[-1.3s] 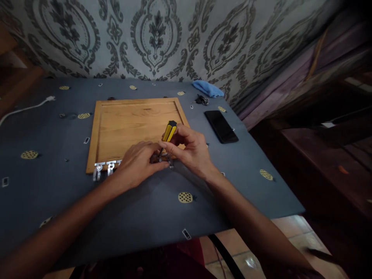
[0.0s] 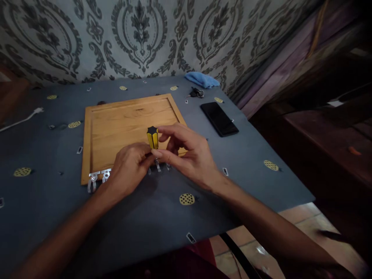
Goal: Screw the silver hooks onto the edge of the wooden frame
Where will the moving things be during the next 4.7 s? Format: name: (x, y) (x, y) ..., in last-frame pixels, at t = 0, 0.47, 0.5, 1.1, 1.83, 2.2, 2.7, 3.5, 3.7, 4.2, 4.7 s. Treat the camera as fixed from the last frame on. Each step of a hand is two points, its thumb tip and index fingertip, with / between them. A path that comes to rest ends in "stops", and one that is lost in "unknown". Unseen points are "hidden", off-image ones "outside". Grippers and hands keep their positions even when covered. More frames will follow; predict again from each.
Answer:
yellow and black screwdriver: (153, 140) (159, 138) (160, 137) (183, 127) (177, 133) (176, 137) (178, 143) (178, 138) (177, 136) (174, 135) (174, 134)
left hand: (155, 152)/(155, 161) (161, 172)/(156, 159) (161, 172)/(155, 161) (171, 171)/(161, 159) (171, 169)/(161, 159) stops
right hand: (152, 149)/(153, 135) (148, 143)/(160, 150) (149, 142)/(161, 150) (178, 129)/(171, 124) (171, 138)/(166, 126) (161, 143)/(176, 139) (159, 150)/(168, 149) (159, 147)/(167, 144) (163, 145)/(165, 124) (161, 146)/(167, 136) (168, 143)/(164, 125)

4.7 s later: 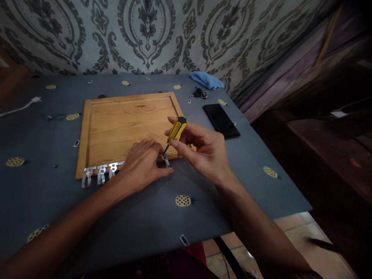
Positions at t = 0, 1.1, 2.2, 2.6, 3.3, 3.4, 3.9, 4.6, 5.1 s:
yellow and black screwdriver: (175, 133) (180, 136) (180, 138) (179, 135) (183, 138) (184, 138) (186, 131) (184, 130) (183, 130)
left hand: (170, 167)/(161, 158) (171, 167)/(164, 154) (168, 168)/(165, 154) (167, 169)/(166, 156) (167, 169)/(173, 146) (168, 169)/(172, 146) (168, 168)/(170, 144) (168, 168)/(169, 144) (168, 168)/(169, 141)
right hand: (168, 142)/(164, 123) (165, 141)/(165, 132) (164, 145)/(165, 137) (169, 142)/(168, 117) (168, 142)/(170, 139) (168, 144)/(170, 135) (174, 139)/(175, 107) (174, 139)/(171, 111) (173, 140)/(172, 109)

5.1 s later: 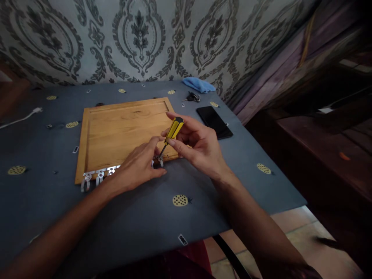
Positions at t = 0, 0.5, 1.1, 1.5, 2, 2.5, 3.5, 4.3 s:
yellow and black screwdriver: (173, 132) (185, 129) (177, 133) (179, 133) (174, 135) (174, 136) (174, 135) (189, 129)
left hand: (164, 170)/(164, 144) (164, 170)/(163, 140) (165, 170)/(164, 140) (165, 170)/(164, 140) (165, 170)/(164, 142) (164, 169)/(164, 140) (165, 169)/(165, 141) (165, 168)/(163, 136)
right hand: (164, 141)/(163, 113) (175, 126)/(175, 126) (169, 131)/(169, 136) (172, 128)/(170, 135) (167, 134)/(166, 137) (168, 137)/(164, 121) (162, 137)/(173, 125) (176, 128)/(180, 121)

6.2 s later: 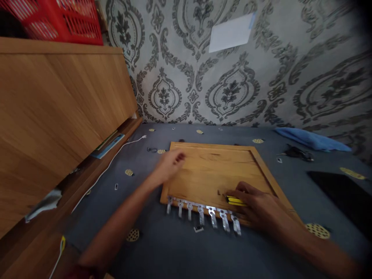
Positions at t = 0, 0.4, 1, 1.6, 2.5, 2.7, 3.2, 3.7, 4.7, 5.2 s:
yellow and black screwdriver: (236, 201) (245, 198) (255, 197) (296, 235) (312, 269) (307, 261) (294, 251) (291, 248) (363, 246) (334, 250)
silver hook: (152, 150) (152, 150) (148, 151) (202, 174) (273, 234) (270, 235) (266, 230) (263, 229) (287, 224) (287, 224)
left hand: (188, 159)/(188, 157) (151, 147)/(149, 143) (149, 150)/(147, 145) (194, 171)/(195, 169) (254, 208)/(260, 210) (247, 224)/(253, 210) (244, 234)/(255, 208) (245, 236)/(254, 206) (236, 235)/(240, 201) (237, 236)/(239, 202)
right hand: (242, 200)/(225, 196) (239, 196)/(225, 193) (251, 199)/(236, 191) (281, 227)/(259, 212) (277, 254)/outside (275, 254)/(290, 273) (265, 248)/(279, 261) (265, 244)/(267, 253) (350, 219)/(316, 222) (316, 216)/(312, 248)

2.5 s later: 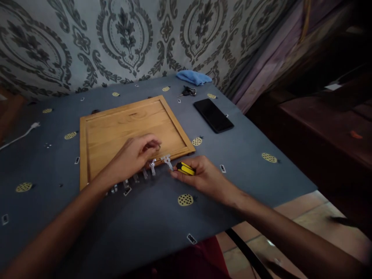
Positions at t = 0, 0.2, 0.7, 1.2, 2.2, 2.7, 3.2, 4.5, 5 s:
yellow and black screwdriver: (187, 169) (185, 166) (179, 164) (179, 163) (197, 141) (188, 152) (190, 160) (183, 169) (181, 166)
silver hook: (167, 161) (167, 163) (164, 161) (164, 161) (169, 150) (169, 150) (172, 150) (164, 162) (164, 163)
left hand: (156, 149)/(162, 148) (155, 164)/(159, 150) (159, 171)/(161, 147) (159, 172)/(160, 147) (155, 175)/(151, 149) (155, 175)/(151, 149) (155, 176)/(150, 149) (164, 172)/(163, 149) (162, 172)/(161, 147)
right hand: (170, 174)/(182, 182) (169, 174)/(179, 179) (163, 175)/(175, 176) (165, 171)/(169, 175) (190, 127)/(182, 139) (177, 135)/(183, 157) (170, 156)/(178, 155) (166, 167)/(169, 171) (161, 167)/(168, 172)

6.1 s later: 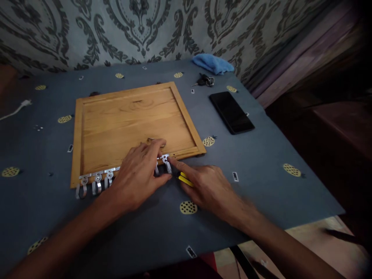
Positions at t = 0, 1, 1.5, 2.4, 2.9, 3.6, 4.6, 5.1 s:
yellow and black screwdriver: (186, 180) (184, 181) (186, 181) (176, 138) (168, 129) (146, 141) (177, 144) (174, 141)
dark tarnished metal hook: (151, 140) (151, 140) (151, 140) (151, 140) (154, 126) hidden (154, 133) (154, 133)
small screw: hidden hidden hidden hidden (142, 144) hidden (164, 155) (162, 154)
left hand: (163, 172)/(165, 144) (165, 172)/(165, 147) (166, 172)/(165, 148) (167, 173)/(164, 164) (168, 173)/(163, 168) (168, 172)/(164, 167) (165, 172)/(160, 154) (167, 173)/(161, 154)
right hand: (184, 181)/(167, 158) (185, 180)/(166, 159) (185, 180)/(167, 160) (174, 142)/(163, 138) (162, 132)/(160, 131) (151, 142)/(147, 148) (164, 162)/(166, 149) (164, 158)/(164, 147)

